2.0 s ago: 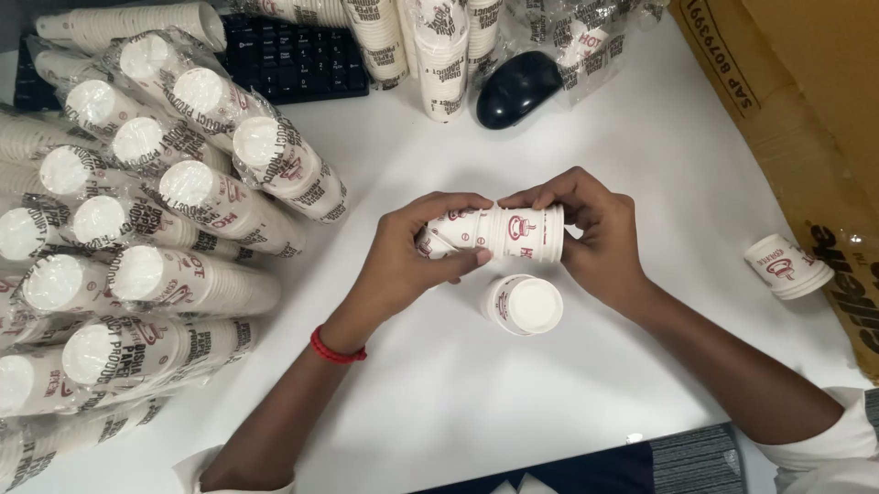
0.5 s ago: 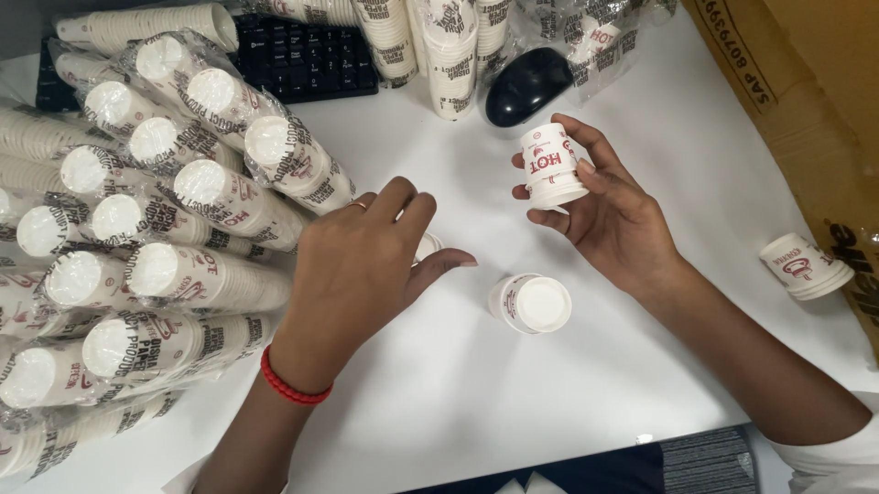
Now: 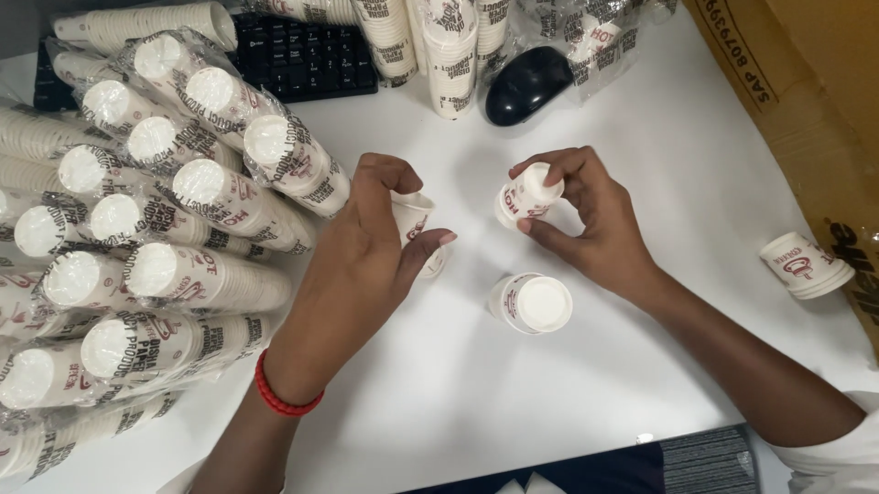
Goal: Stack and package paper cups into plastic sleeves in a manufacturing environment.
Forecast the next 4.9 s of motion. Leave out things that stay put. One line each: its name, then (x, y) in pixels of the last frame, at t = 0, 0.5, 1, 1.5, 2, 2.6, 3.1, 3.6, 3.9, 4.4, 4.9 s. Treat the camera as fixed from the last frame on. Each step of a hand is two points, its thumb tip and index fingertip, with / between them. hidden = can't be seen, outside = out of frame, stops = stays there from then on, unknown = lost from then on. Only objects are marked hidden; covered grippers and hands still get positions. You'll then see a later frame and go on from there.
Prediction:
tall stack of paper cups: (533, 303) (533, 303) (539, 302) (530, 294) (532, 289) (527, 288) (537, 288) stops
white printed paper cup: (411, 217) (494, 271) hidden hidden hidden hidden hidden hidden hidden hidden hidden
few nested paper cups: (532, 189) (568, 163) (617, 223) hidden hidden hidden hidden hidden hidden hidden hidden
white printed paper cup: (512, 209) (520, 207) (520, 207) (520, 207) (542, 176) (538, 288) hidden hidden hidden hidden hidden
clear printed plastic sleeve: (604, 58) (604, 58) (604, 58) (604, 58) (604, 58) (604, 58) (587, 35) (661, 11) (624, 7) (492, 106) (465, 122)
white printed paper cup: (595, 38) (595, 38) (595, 38) (595, 38) (595, 38) (595, 38) (595, 38) (650, 69) (590, 60) (649, 156) (702, 243)
left hand: (447, 236)/(401, 183) (508, 322)/(505, 245) (570, 341)/(556, 265) (564, 322)/(531, 257) (562, 318)/(537, 258) (557, 318)/(531, 261) (560, 318)/(537, 259) (523, 331)/(470, 219) (473, 148)/(433, 87) (421, 94)/(380, 36) (389, 77)/(367, 85)
right hand: (524, 223)/(548, 186) (552, 196)/(592, 150) (602, 258)/(657, 195) (630, 295)/(565, 243) (541, 196)/(548, 153) (529, 322)/(537, 283) (579, 89)/(577, 35) (697, 34)/outside (665, 39)/outside (590, 135)/(551, 73) (570, 112)/(516, 115)

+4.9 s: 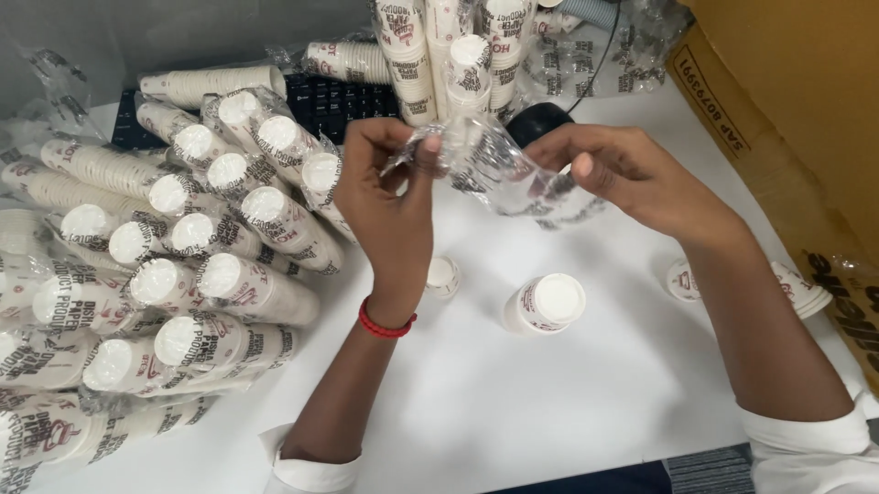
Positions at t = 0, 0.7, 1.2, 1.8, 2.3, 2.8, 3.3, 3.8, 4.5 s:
tall stack of paper cups: (545, 303) (545, 303) (545, 303) (545, 303) (545, 303) (545, 303) (545, 303) (548, 301) (544, 255)
clear printed plastic sleeve: (494, 167) (516, 311) (432, 374) (534, 396) (439, 159) (538, 165) (577, 242) (552, 291) (545, 256)
left hand: (435, 136)/(417, 141) (501, 167)/(537, 177) (505, 279)/(488, 265) (449, 330)/(451, 317) (515, 261)/(504, 221) (513, 260)/(488, 225) (519, 311)/(526, 294) (508, 322)/(507, 291) (504, 298)/(511, 271)
right hand: (573, 160)/(530, 164) (546, 197)/(529, 172) (543, 198)/(544, 187) (583, 204)/(586, 187) (547, 255)/(534, 225) (621, 260)/(617, 218) (579, 304)/(563, 289) (564, 331)/(555, 312) (548, 329)/(546, 312)

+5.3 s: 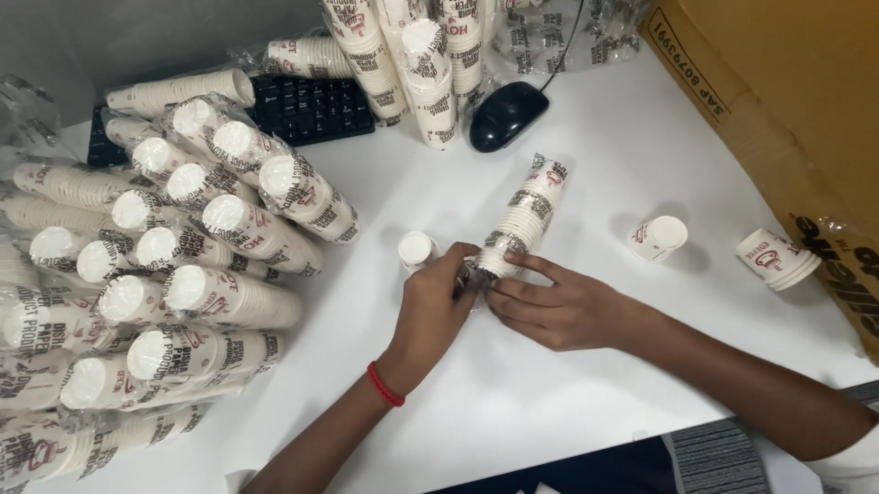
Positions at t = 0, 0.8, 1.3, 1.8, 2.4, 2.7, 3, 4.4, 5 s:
tall stack of paper cups: (522, 222) (522, 273) (524, 224) (419, 197) (331, 120) (319, 130) stops
white printed paper cup: (418, 252) (418, 252) (418, 252) (418, 252) (418, 252) hidden hidden (513, 282) (518, 289)
clear printed plastic sleeve: (522, 222) (523, 273) (525, 224) (420, 197) (331, 120) (319, 130) stops
white printed paper cup: (659, 237) (659, 237) (659, 237) (659, 237) (659, 237) (659, 237) (659, 237) (659, 237) (640, 233)
short stack of paper cups: (777, 259) (777, 259) (777, 259) (777, 259) (777, 259) (777, 259) (777, 259) (561, 252) (521, 281)
left hand: (473, 287)/(471, 253) (542, 319)/(522, 310) (519, 292)/(539, 286) (468, 213)/(441, 184) (325, 153)/(309, 96) (492, 246)/(478, 204) (465, 246)/(469, 225) (528, 314)/(508, 228) (531, 310)/(521, 248)
right hand: (504, 313)/(498, 302) (536, 306)/(551, 306) (539, 227)/(542, 222) (510, 210)/(500, 190) (485, 266)/(477, 255) (489, 278)/(487, 268) (488, 282)/(484, 261) (559, 286)/(584, 241) (628, 245)/(638, 192)

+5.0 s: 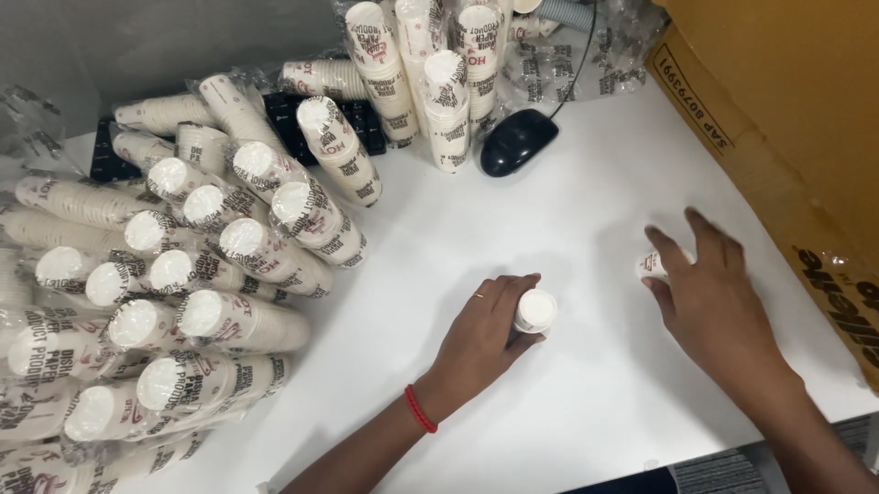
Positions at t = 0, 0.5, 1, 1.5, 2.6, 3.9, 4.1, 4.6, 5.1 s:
white printed paper cup: (532, 317) (520, 314) (523, 314) (526, 310) (527, 314) (530, 312) (515, 303) (514, 297) (524, 301)
white printed paper cup: (654, 265) (533, 308) hidden hidden hidden hidden hidden hidden hidden
white printed paper cup: hidden hidden hidden hidden (548, 15) (553, 200) (528, 220) (524, 291) hidden
white printed paper cup: hidden hidden hidden hidden (526, 38) (582, 198) (574, 231) (581, 303) (551, 182)
left hand: (542, 338)/(535, 276) (532, 339)/(522, 265) (537, 339)/(519, 260) (541, 338)/(526, 264) (544, 342)/(530, 273) (540, 336)/(531, 271) (530, 326)/(503, 253) (529, 325)/(506, 259) (534, 328)/(520, 272)
right hand: (639, 275)/(650, 223) (530, 325)/(534, 283) (561, 182)/(571, 161) (514, 54)/(529, 26) (524, 31)/(518, 25) (561, 197)/(544, 169) (536, 251)/(530, 206) (567, 309)/(535, 308) (536, 187)/(552, 159)

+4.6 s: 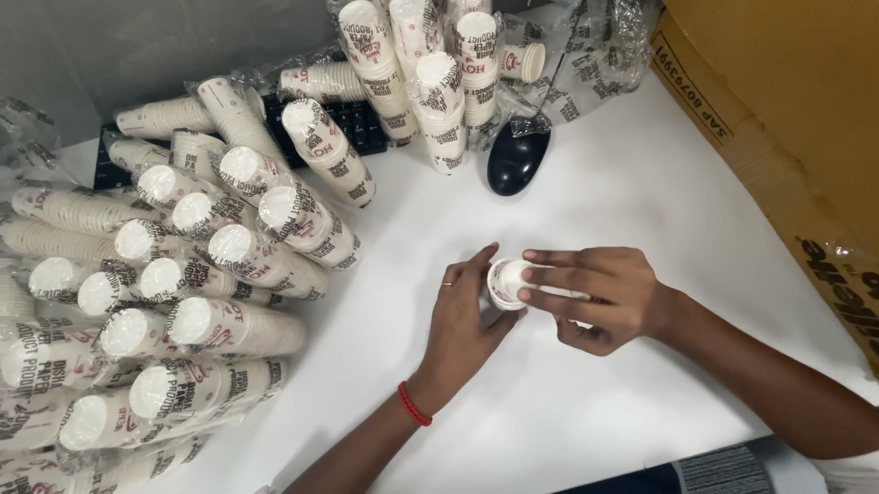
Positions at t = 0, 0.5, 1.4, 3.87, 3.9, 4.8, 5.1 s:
white printed paper cup: (505, 287) (516, 291) (509, 292) (549, 308) stops
white printed paper cup: (570, 291) (543, 173) (528, 275) hidden hidden hidden hidden
left hand: (522, 315)/(498, 249) (526, 318)/(512, 262) (520, 312)/(506, 269) outside outside outside outside
right hand: (556, 297)/(524, 296) (527, 178)/(542, 150) (503, 292)/(505, 263) outside outside outside outside

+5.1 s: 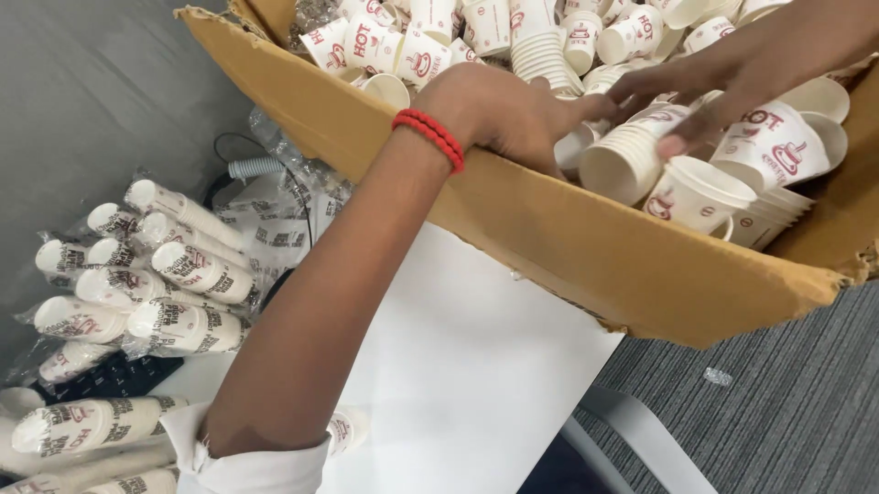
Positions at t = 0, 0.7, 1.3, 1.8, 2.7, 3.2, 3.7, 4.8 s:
bunch of nested paper cups: (652, 172) (639, 192) (631, 135) (554, 123) (334, 284) (349, 301) (362, 289) (344, 330)
left hand: (561, 197)/(615, 92) (539, 204)/(597, 120) (595, 166)/(604, 95) (570, 76)/(546, 82) (359, 295)/(325, 242) (346, 335)/(325, 256) (355, 327)/(353, 279) (409, 41)/(371, 18)
right hand: (674, 163)/(612, 92) (694, 266)/(595, 187) (646, 195)/(609, 115) (593, 102)/(575, 66) (349, 316)/(338, 252) (371, 315)/(342, 255) (376, 317)/(354, 282) (546, 392)/(542, 404)

